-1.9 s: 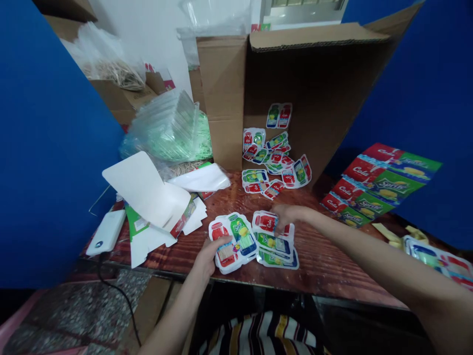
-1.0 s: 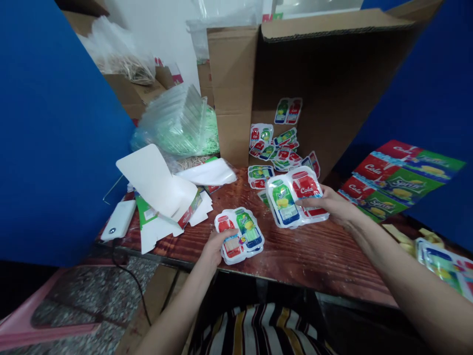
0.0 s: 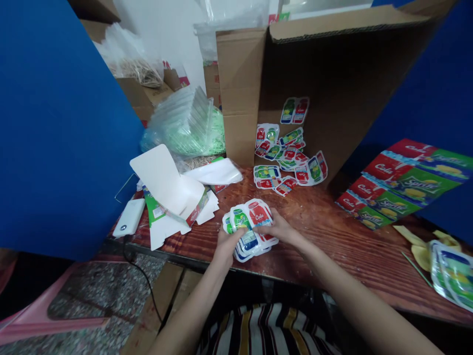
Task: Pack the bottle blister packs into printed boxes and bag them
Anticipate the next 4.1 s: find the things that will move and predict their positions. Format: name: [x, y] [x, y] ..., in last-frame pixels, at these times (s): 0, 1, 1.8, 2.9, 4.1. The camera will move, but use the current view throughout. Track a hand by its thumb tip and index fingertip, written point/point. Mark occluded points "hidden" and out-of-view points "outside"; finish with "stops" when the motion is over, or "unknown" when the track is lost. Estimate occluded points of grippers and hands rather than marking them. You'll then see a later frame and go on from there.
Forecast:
stack of bottle blister packs: [248, 231] [272, 216] [269, 214] [268, 221] [256, 225]
left hand: [249, 228]/[241, 220] [269, 240]/[253, 199] [269, 218]/[264, 207] [263, 210]/[266, 217] [249, 215]/[252, 219]
right hand: [255, 230]/[258, 211] [274, 234]/[283, 206] [272, 218]/[271, 215] [273, 202]/[269, 216] [259, 205]/[255, 219]

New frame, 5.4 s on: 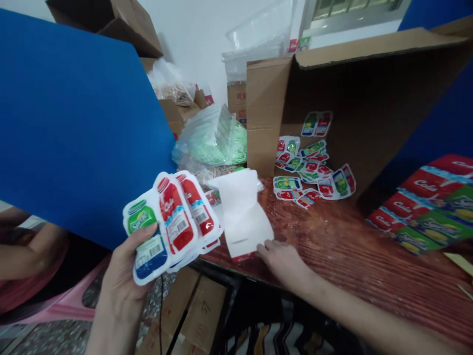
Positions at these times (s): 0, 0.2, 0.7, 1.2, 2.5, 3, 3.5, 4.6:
stack of bottle blister packs: [173, 225] [233, 219] [302, 228] [299, 233] [291, 239] [291, 247] [287, 244] [289, 242]
printed Cola/Sprite box: [245, 221] [294, 228] [326, 251] [326, 251] [326, 251] [319, 236] [322, 237] [314, 228]
left hand: [163, 228]/[158, 206] [221, 220]/[220, 202] [298, 225]/[296, 220] [302, 231]/[296, 224] unknown
right hand: [267, 254]/[261, 255] [301, 272]/[295, 272] [339, 207]/[308, 208] [307, 229]/[303, 212] [297, 237]/[311, 209] [297, 233]/[295, 217] [297, 237]/[289, 228] [305, 245]/[299, 230]

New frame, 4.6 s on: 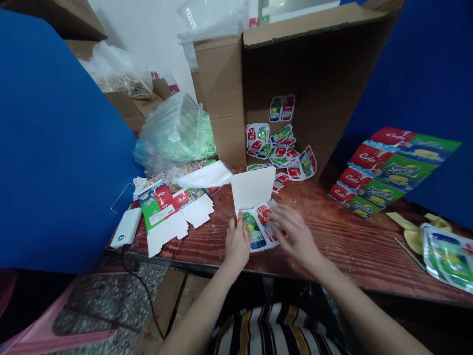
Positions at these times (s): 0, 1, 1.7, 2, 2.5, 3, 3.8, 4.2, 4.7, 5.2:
printed Cola/Sprite box: [256, 216] [262, 207] [265, 207] [265, 211] [263, 223] [261, 234] [256, 245] stops
left hand: [246, 224]/[242, 211] [275, 226]/[284, 211] [274, 222]/[278, 211] [244, 213]/[236, 204] [241, 221]/[247, 218] [243, 245]/[251, 232] [247, 270]/[251, 248] [248, 269]/[251, 248] [247, 265]/[254, 251] [257, 273]/[259, 258]
right hand: [269, 228]/[264, 216] [280, 236]/[272, 224] [279, 227]/[271, 215] [276, 223]/[270, 208] [275, 220]/[270, 214] [279, 239]/[266, 224] [279, 276]/[265, 239] [277, 266]/[265, 242] [281, 265]/[267, 246] [290, 273]/[277, 260]

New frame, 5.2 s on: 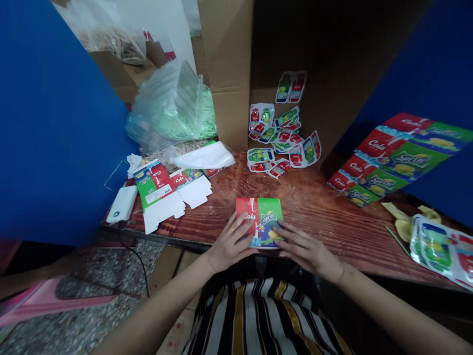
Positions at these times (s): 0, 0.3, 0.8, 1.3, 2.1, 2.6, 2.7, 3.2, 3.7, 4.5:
printed Cola/Sprite box: [259, 223] [259, 222] [263, 218] [295, 212] [390, 161] outside stops
left hand: [252, 253]/[255, 239] [252, 246]/[262, 241] [256, 239]/[260, 240] [288, 251]/[295, 238] [243, 222]/[253, 221] [217, 188]/[220, 182] [210, 180]/[210, 173] [210, 168]/[211, 156] [207, 162]/[208, 156] [207, 167]/[200, 152]
right hand: [285, 254]/[274, 241] [285, 255]/[276, 240] [282, 216]/[277, 203] [327, 216]/[319, 198] unknown

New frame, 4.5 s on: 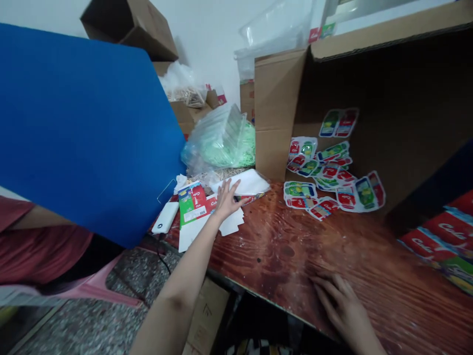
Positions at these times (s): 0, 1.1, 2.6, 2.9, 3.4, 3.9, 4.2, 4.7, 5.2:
printed Cola/Sprite box blank: [194, 212] [191, 234] [409, 324] [356, 310] [364, 326] [365, 328] [376, 338] outside [394, 323]
left hand: [241, 197]/[237, 181] [157, 230]/[155, 224] unknown
right hand: [318, 290]/[311, 281] [277, 300]/[293, 268] outside [413, 345]/[404, 309] outside/[390, 329] outside outside outside outside

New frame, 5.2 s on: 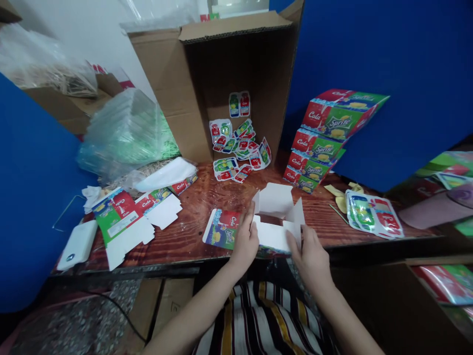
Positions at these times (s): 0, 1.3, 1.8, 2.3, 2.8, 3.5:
printed Cola/Sprite box blank: [273, 222] [269, 228] [269, 230] [269, 229] [276, 218] [204, 205]
left hand: [255, 222]/[254, 203] [253, 223]/[251, 213] [254, 224]/[252, 212] [253, 219]/[246, 210] [248, 229]/[244, 206] [181, 202]/[184, 202]
right hand: [292, 234]/[297, 224] [270, 222]/[268, 207] [269, 222]/[265, 204] [272, 219]/[270, 201] [291, 218]/[291, 192] [238, 257]/[220, 261]

